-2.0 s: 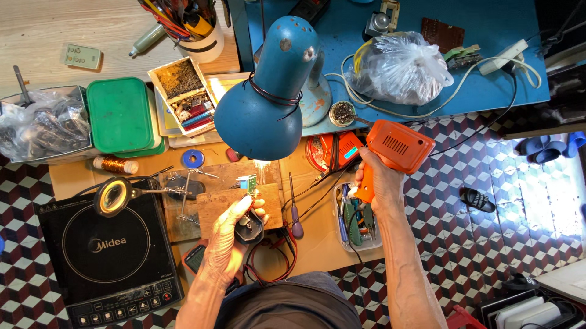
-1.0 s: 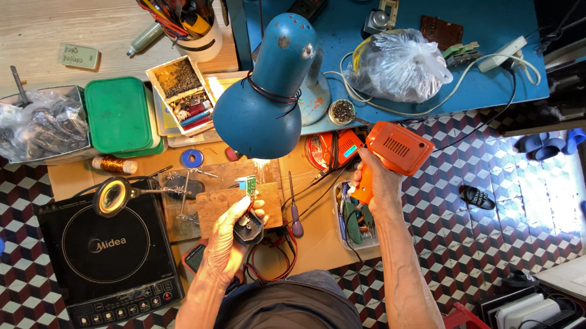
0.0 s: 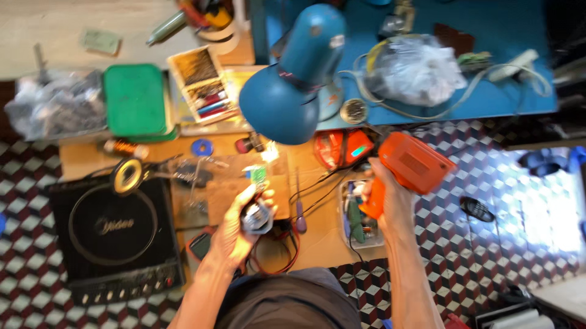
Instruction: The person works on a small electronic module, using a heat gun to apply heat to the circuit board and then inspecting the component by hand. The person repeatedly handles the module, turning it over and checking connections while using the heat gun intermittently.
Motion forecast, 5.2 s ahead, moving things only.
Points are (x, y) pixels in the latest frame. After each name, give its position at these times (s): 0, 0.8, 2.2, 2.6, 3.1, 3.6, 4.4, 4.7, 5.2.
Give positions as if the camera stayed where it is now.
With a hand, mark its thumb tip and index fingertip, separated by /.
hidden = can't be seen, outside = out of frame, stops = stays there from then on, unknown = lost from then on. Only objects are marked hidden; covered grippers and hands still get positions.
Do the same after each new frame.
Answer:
orange soldering gun: (409, 165) (346, 208) (343, 205) stops
right hand: (375, 165)/(378, 166) (310, 222)/(311, 212) (308, 219)/(310, 215) (306, 220)/(308, 216) (305, 221)/(307, 216) (308, 220)/(310, 207) stops

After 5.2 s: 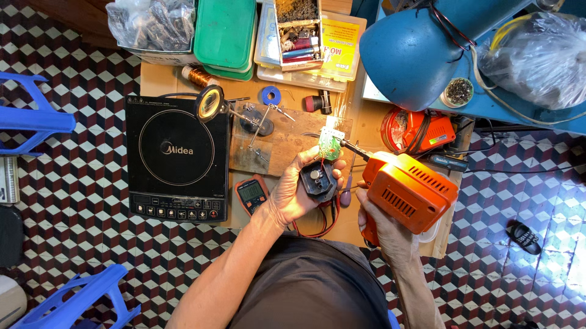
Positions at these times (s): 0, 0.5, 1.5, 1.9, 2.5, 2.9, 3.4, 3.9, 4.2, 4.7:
orange soldering gun: (406, 194) (406, 194) (412, 197) (422, 199) (423, 205) (396, 209) (393, 228) (516, 171) (520, 155) (503, 140)
black module with green circuit board: (320, 172) (320, 171) (320, 171) (319, 172) (324, 177) (261, 228) (240, 246) (308, 217) (306, 234) (320, 230)
right hand: (362, 197)/(362, 187) (361, 196)/(362, 186) (365, 196)/(368, 187) (374, 199)/(379, 183) (374, 205)/(379, 189) (367, 213)/(361, 208) (370, 242)/(359, 235) (475, 169)/(467, 169) (481, 151)/(477, 150) (468, 137)/(463, 139)

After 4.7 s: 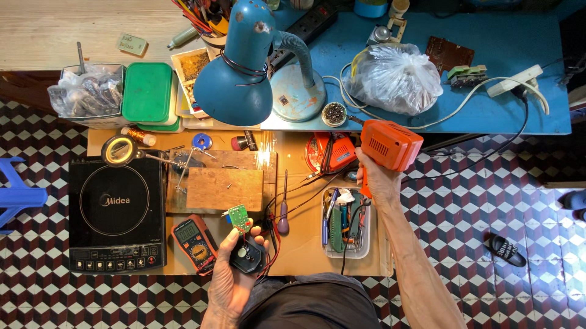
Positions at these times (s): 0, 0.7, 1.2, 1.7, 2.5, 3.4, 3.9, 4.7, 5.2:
orange soldering gun: (387, 148) (385, 148) (387, 146) (373, 142) (376, 140) (377, 134) (381, 141) stops
black module with green circuit board: (245, 248) (245, 241) (247, 238) (244, 237) stops
left hand: (234, 233)/(246, 228) (234, 225)/(247, 220) (235, 221)/(250, 215) (232, 221)/(249, 213) (231, 220)/(245, 214) stops
right hand: (358, 151)/(360, 154) (357, 151)/(360, 151) (357, 150)/(358, 150) (343, 148)/(347, 152) (346, 144)/(351, 144) (347, 139)/(350, 139) (350, 146)/(354, 145) stops

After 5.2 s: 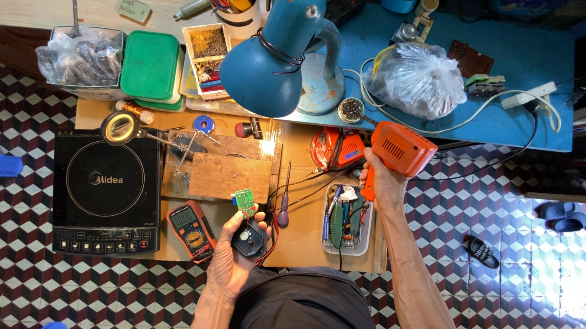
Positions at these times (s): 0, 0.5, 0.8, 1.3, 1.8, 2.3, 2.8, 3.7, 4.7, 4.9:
orange soldering gun: (399, 151) (401, 154) (402, 153) (402, 154) (402, 154) (402, 154) (388, 190) (329, 214) stops
black module with green circuit board: (248, 231) (253, 229) (254, 230) (255, 230) (256, 229) (256, 229) (263, 189) (250, 171) stops
left hand: (237, 214)/(251, 210) (242, 212)/(258, 207) (244, 212)/(259, 207) (244, 211)/(260, 206) (245, 210)/(260, 205) (246, 210)/(261, 205) (257, 170)/(275, 171) (243, 151)/(265, 153) (244, 153)/(270, 157) (245, 154)/(271, 159)
right hand: (367, 151)/(372, 150) (369, 151)/(373, 152) (369, 151)/(372, 151) (369, 151)/(372, 152) (370, 151)/(371, 152) (370, 152)/(372, 153) (349, 187)/(349, 179) (290, 210)/(293, 222) stops

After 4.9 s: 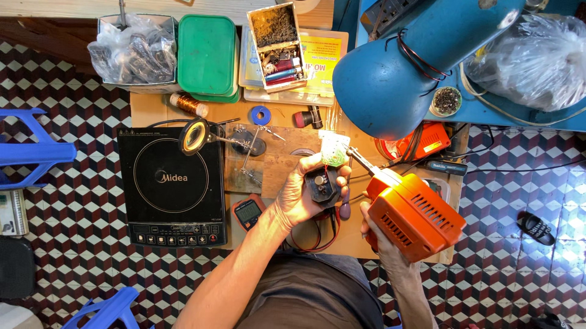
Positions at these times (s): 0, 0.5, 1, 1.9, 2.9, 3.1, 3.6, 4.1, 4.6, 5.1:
orange soldering gun: (412, 217) (414, 218) (410, 216) (408, 217) (407, 215) (407, 215) (407, 216) (436, 226) (417, 219) (410, 215)
left hand: (318, 154)/(345, 157) (322, 158)/(345, 161) (322, 161)/(344, 163) (324, 160)/(344, 162) (324, 162)/(344, 162) (323, 162)/(344, 162) (322, 161)/(343, 162) (310, 154)/(338, 159) (320, 163)/(340, 168) (318, 164)/(335, 166)
right hand: (367, 214)/(367, 222) (367, 214)/(367, 221) (363, 218)/(360, 216) (364, 214)/(364, 227) (364, 211)/(364, 218) (363, 213)/(364, 215) (364, 212)/(363, 222) (390, 216)/(393, 201) (370, 215)/(371, 202) (364, 213)/(365, 205)

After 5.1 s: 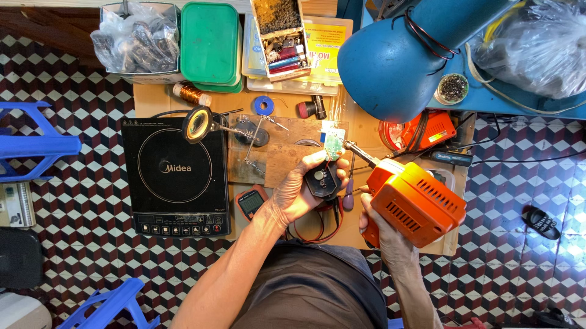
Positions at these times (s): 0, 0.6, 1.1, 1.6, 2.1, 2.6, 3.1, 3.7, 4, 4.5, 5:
orange soldering gun: (413, 205) (413, 205) (410, 202) (411, 203) (414, 204) (435, 227) (476, 224) (434, 184) (441, 187) (442, 192) (442, 192)
black module with green circuit board: (325, 172) (324, 171) (324, 171) (325, 170) (322, 170) (313, 169) (312, 168) (309, 175) (315, 171) (325, 165) (328, 164)
left hand: (319, 154)/(337, 155) (319, 152)/(337, 155) (320, 153)/(341, 157) (320, 151)/(339, 157) (316, 150)/(337, 154) (304, 145)/(331, 148) (301, 148)/(324, 151) (307, 150)/(328, 154) (304, 150)/(330, 152) (316, 143)/(341, 144) (318, 144)/(337, 141)
right hand: (366, 204)/(368, 196) (366, 202)/(370, 195) (366, 202)/(368, 193) (366, 202)/(368, 192) (369, 203)/(371, 191) (401, 223)/(412, 216) (465, 232)/(496, 236) (423, 203)/(459, 201) (431, 212)/(464, 209) (380, 191)/(402, 173) (345, 165)/(353, 142)

